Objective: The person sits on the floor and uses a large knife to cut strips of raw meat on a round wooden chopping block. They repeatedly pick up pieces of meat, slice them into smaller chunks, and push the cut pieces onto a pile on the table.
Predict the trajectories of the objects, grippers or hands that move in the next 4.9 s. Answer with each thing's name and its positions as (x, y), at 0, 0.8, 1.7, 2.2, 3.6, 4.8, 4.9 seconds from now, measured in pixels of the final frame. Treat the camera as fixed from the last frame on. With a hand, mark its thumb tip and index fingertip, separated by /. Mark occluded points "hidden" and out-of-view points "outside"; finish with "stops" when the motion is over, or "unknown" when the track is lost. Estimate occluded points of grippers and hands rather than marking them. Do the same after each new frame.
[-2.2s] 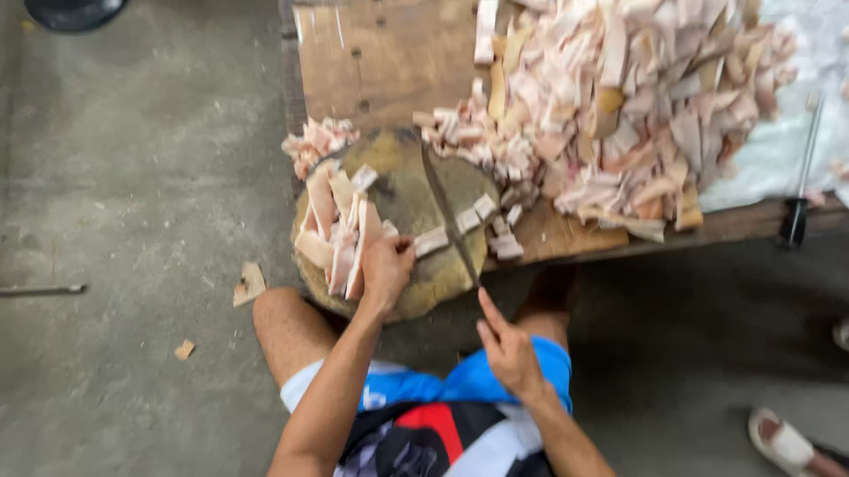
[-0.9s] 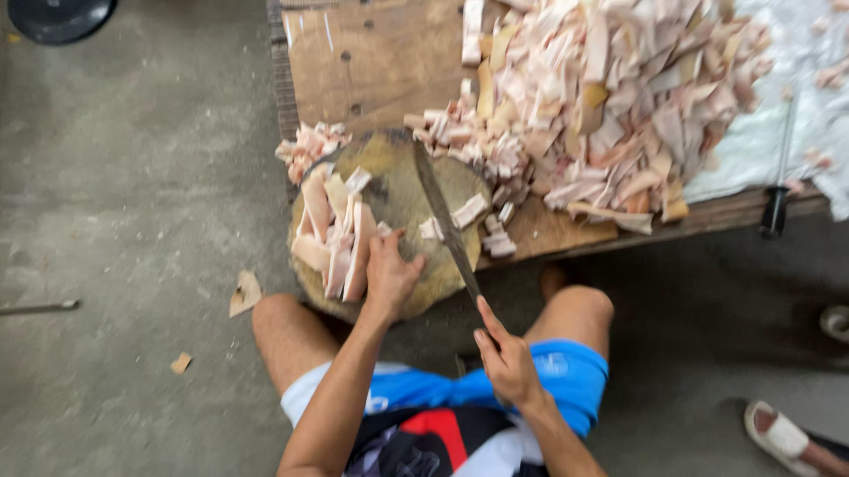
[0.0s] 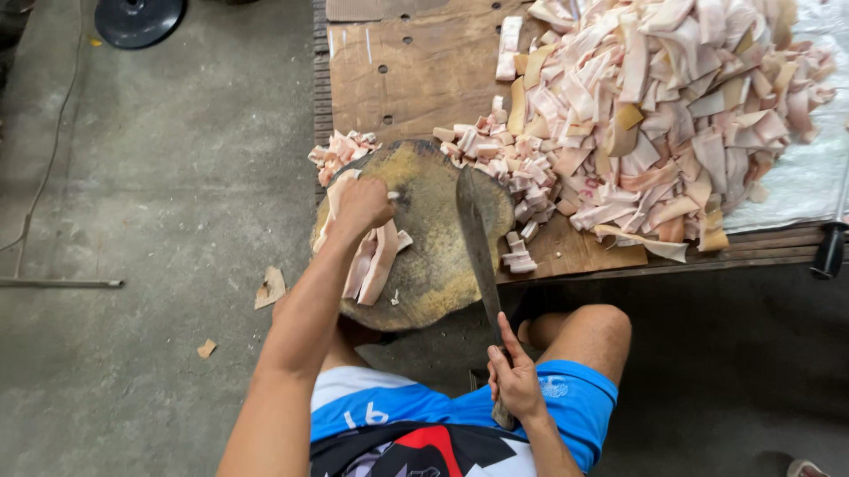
large machete knife: (483, 276) (477, 296) (457, 272) (464, 256) (469, 266) (456, 267) (447, 281)
narrow pork skin strip: (357, 272) (357, 272) (424, 264) (425, 268) (437, 269) stops
left hand: (385, 203)/(379, 198) (343, 211)/(347, 211) (400, 275)/(397, 265) (400, 277)/(400, 271) (410, 278)/(409, 267) (418, 274)/(415, 267) (420, 274)/(416, 268)
right hand: (491, 354)/(502, 316) (489, 359)/(497, 323) (476, 354)/(480, 317) (481, 354)/(486, 322) (488, 355)/(493, 316) (476, 359)/(480, 323) (467, 356)/(468, 321)

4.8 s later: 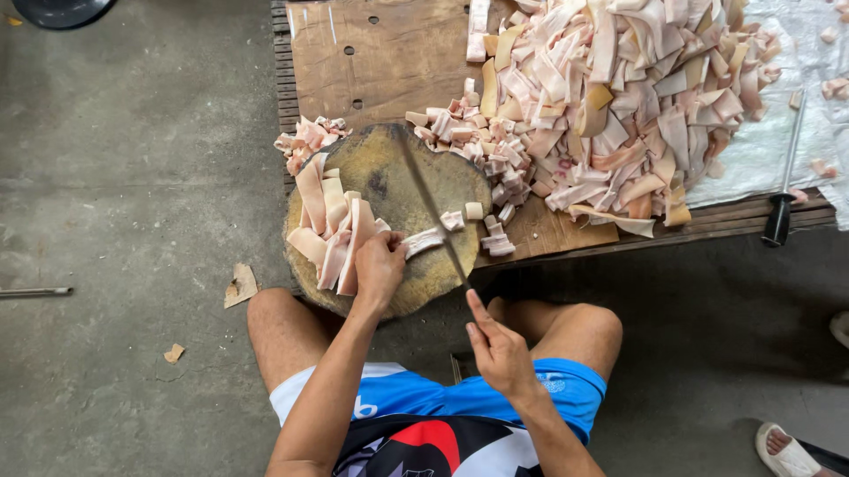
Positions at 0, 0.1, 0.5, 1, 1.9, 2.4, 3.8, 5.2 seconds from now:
large machete knife: (444, 236) (436, 250) (482, 178) (469, 193) (581, 236) (470, 268) (502, 154) (441, 226)
wide pork skin strip: (358, 238) (358, 238) (358, 238) (358, 238) (358, 238) (367, 234) (415, 237) (414, 239)
left hand: (404, 245)/(399, 238) (405, 245)/(401, 239) (404, 244)/(399, 242) (398, 244)/(392, 240) (499, 176)/(481, 146) (381, 251)/(354, 234) (385, 252)/(382, 246) (388, 253)/(386, 249)
right hand: (470, 328)/(473, 291) (460, 326)/(460, 290) (489, 343)/(511, 314) (490, 334)/(504, 295) (559, 347)/(583, 307) (480, 339)/(494, 299) (512, 322)/(534, 294) (471, 304)/(471, 270)

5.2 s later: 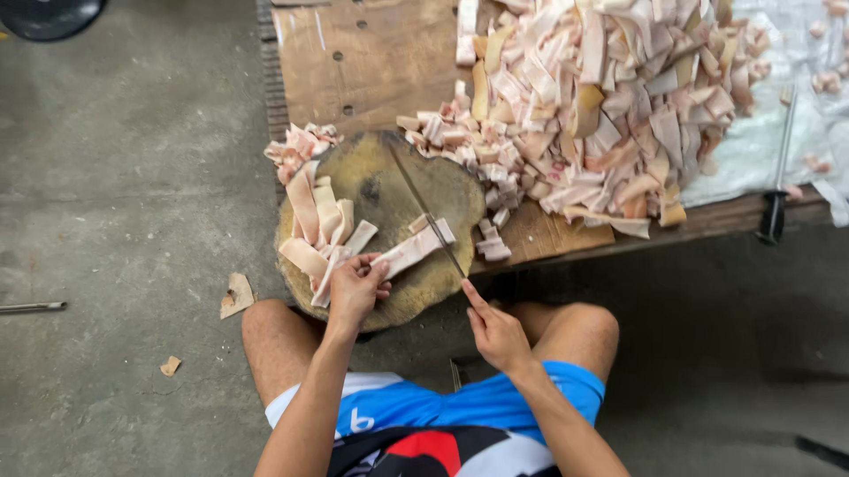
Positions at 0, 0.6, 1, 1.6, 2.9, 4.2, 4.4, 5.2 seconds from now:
large machete knife: (438, 236) (517, 208) (443, 189) (477, 226) (447, 203) (497, 166) (425, 236) (426, 236)
wide pork skin strip: (411, 249) (429, 246) (410, 245) (420, 252) (425, 242) (427, 242) (422, 241) (427, 251)
left hand: (385, 264)/(383, 259) (445, 192)/(445, 188) (389, 263)/(374, 239) (393, 262)/(388, 252) (403, 254)/(398, 250) (406, 244)/(399, 243) (406, 246)/(400, 245) (416, 252)/(417, 253)
right hand: (468, 313)/(468, 279) (535, 317)/(544, 276) (498, 341)/(510, 301) (495, 306)/(500, 266) (479, 327)/(483, 286) (503, 348)/(526, 324) (463, 318)/(457, 288) (450, 328)/(451, 292)

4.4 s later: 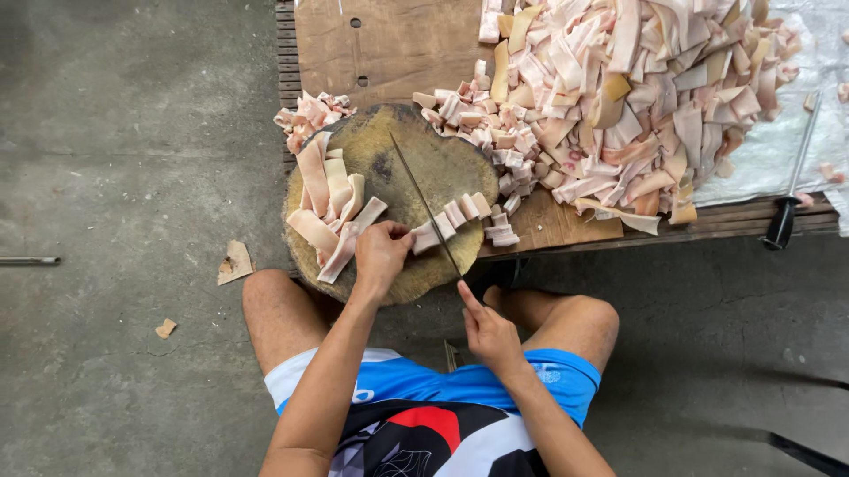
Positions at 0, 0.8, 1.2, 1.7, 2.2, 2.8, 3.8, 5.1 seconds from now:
large machete knife: (435, 228) (436, 228) (502, 177) (448, 238) (557, 201) (480, 250) (450, 244) (460, 224)
long pork skin strip: (350, 240) (350, 240) (350, 240) (350, 240) (350, 240) (367, 249) (422, 238) (440, 242)
left hand: (413, 237)/(407, 235) (423, 243)/(423, 244) (411, 240)/(412, 244) (436, 248)/(417, 233) (486, 132)/(477, 120) (395, 226)/(385, 218) (397, 238)/(398, 241) (407, 247)/(407, 239)
right hand: (466, 314)/(464, 283) (452, 323)/(457, 287) (495, 356)/(519, 327) (463, 319)/(469, 279) (526, 318)/(553, 283) (481, 321)/(493, 288) (467, 339)/(474, 303) (475, 317)/(482, 282)

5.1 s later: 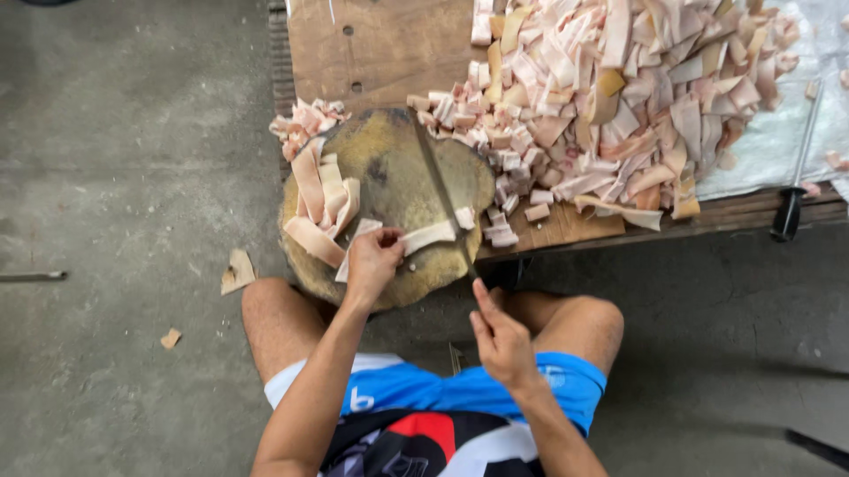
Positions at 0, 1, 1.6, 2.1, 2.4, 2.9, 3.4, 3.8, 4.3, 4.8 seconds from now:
large machete knife: (451, 215) (430, 233) (419, 241) (589, 207) (488, 244) (445, 228) (433, 231) (454, 203) (441, 229) (462, 183)
long pork skin strip: (431, 235) (416, 230) (404, 238) hidden hidden hidden hidden hidden hidden hidden
short pork skin strip: (356, 245) (356, 245) (356, 245) (356, 245) (356, 230) (391, 235) (415, 227) (421, 225) (416, 230) (421, 225)
left hand: (401, 242)/(401, 234) (396, 233)/(392, 224) (396, 236)/(389, 229) (495, 162)/(472, 127) (365, 245)/(352, 233) (379, 253)/(374, 234) (390, 240)/(384, 223) (386, 232)/(385, 229) (394, 231)/(391, 225) (398, 228)/(395, 223)
right hand: (473, 307)/(477, 272) (460, 319)/(459, 283) (451, 329)/(453, 290) (554, 329)/(582, 292) (493, 338)/(505, 298) (470, 326)/(475, 286) (461, 318)/(462, 281) (477, 323)/(487, 293) (471, 325)/(473, 289) (480, 334)/(496, 304)

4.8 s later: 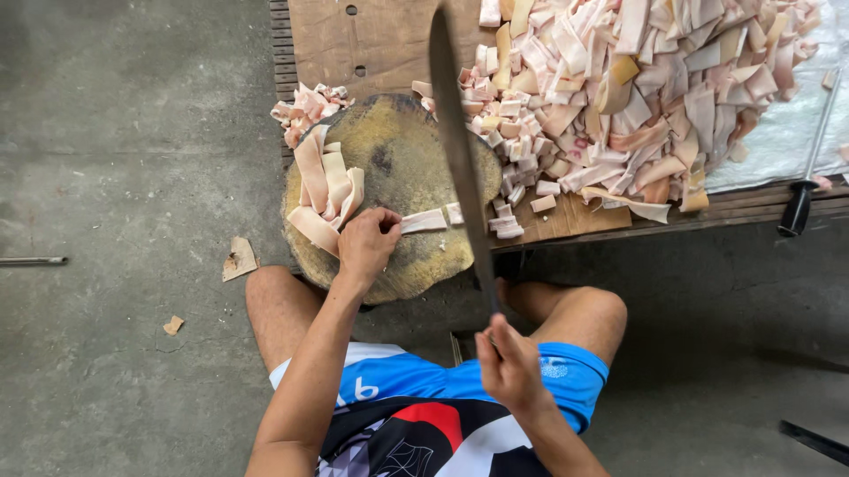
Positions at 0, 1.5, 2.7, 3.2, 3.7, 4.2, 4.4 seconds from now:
large machete knife: (464, 179) (552, 235) (441, 227) (445, 207) (452, 218) (432, 216) (448, 176)
thick pork skin strip: (352, 195) (352, 195) (415, 233) stops
left hand: (399, 222)/(396, 218) (467, 138)/(464, 123) (390, 243)/(382, 231) (380, 243)/(374, 233) (380, 245)/(368, 243) (376, 234)/(371, 227) (377, 234)/(372, 227)
right hand: (479, 332)/(496, 303) (527, 336)/(552, 298) (458, 319)/(463, 281) (474, 319)/(480, 278) (477, 304)/(481, 264) (458, 300)/(459, 263) (486, 317)/(498, 279)

